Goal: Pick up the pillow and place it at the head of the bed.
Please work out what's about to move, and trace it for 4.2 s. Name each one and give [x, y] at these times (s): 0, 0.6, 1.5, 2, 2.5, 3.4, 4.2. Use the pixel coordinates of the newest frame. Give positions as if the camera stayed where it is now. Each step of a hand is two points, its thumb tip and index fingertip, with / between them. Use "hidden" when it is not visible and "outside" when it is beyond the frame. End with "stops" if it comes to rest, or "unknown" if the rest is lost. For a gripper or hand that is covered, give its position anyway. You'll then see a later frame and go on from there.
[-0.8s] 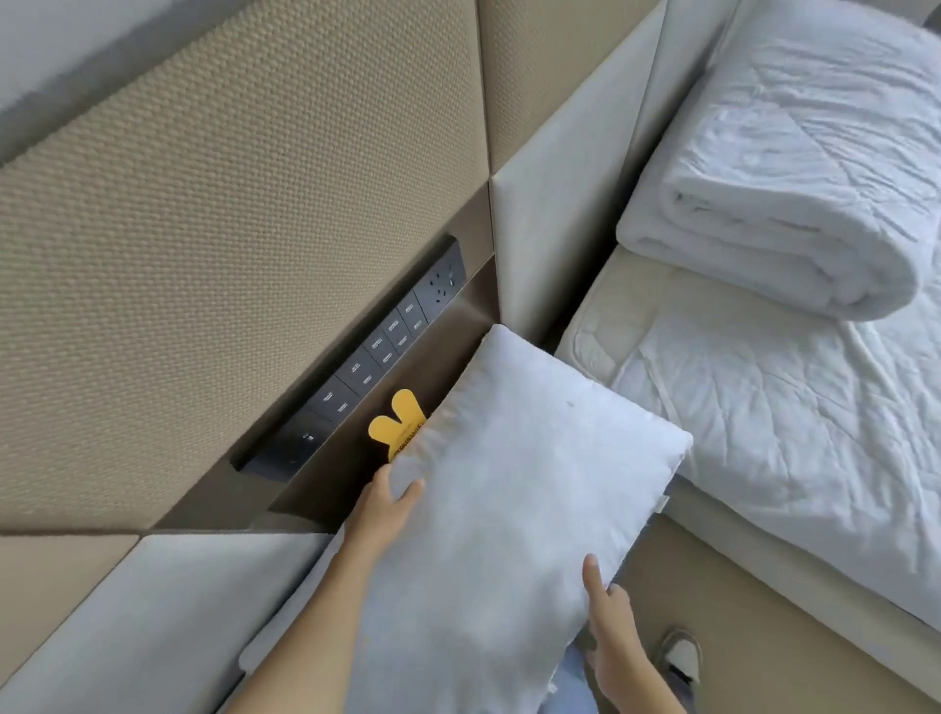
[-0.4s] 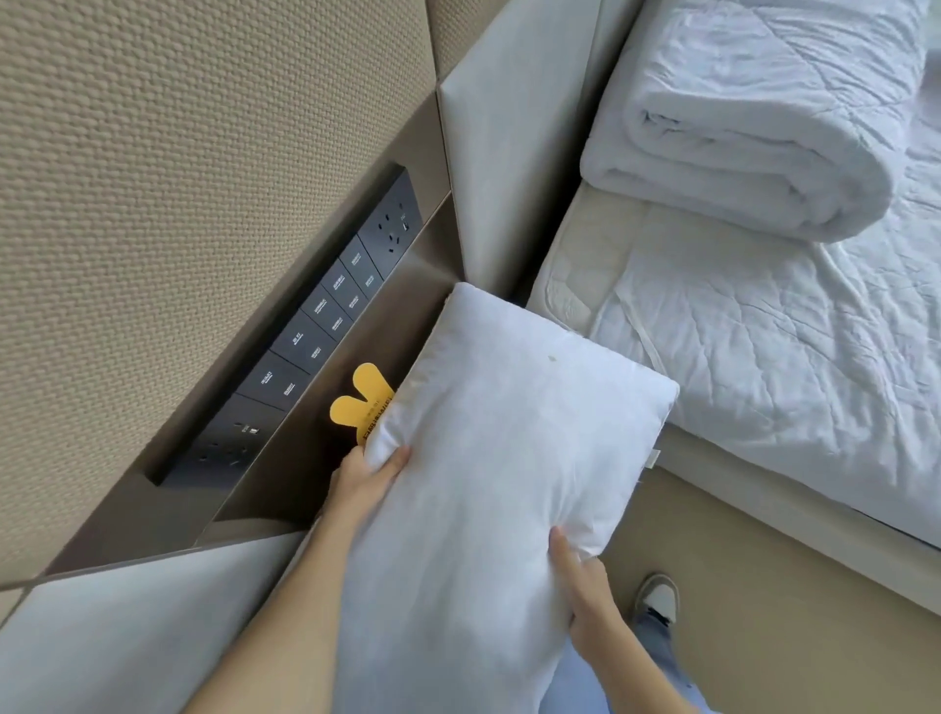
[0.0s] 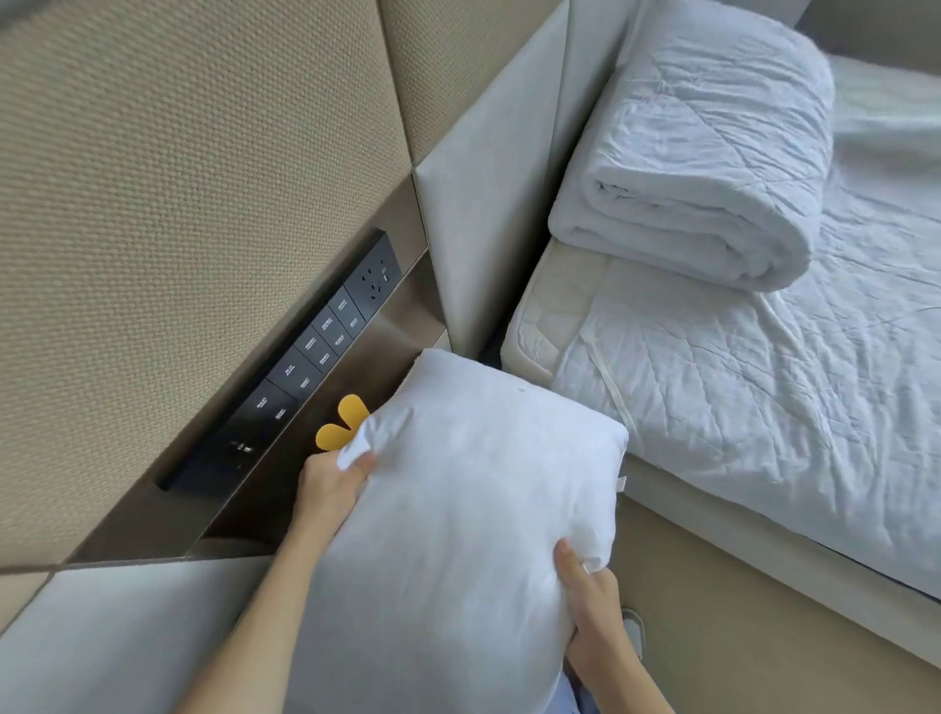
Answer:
white pillow: [459, 537] [669, 449] [784, 66] [729, 74] [725, 72] [718, 90] [741, 39]
left hand: [371, 457]/[367, 480] [541, 306]/[528, 337] outside [697, 4]/[652, 27] [663, 45]/[628, 76] [684, 5]/[667, 29] [736, 14]/outside
right hand: [553, 546]/[541, 550] [835, 393]/[810, 393] outside/[915, 13] [825, 33]/[821, 47] [808, 94]/[793, 110] [806, 44]/[798, 58] [779, 12]/outside

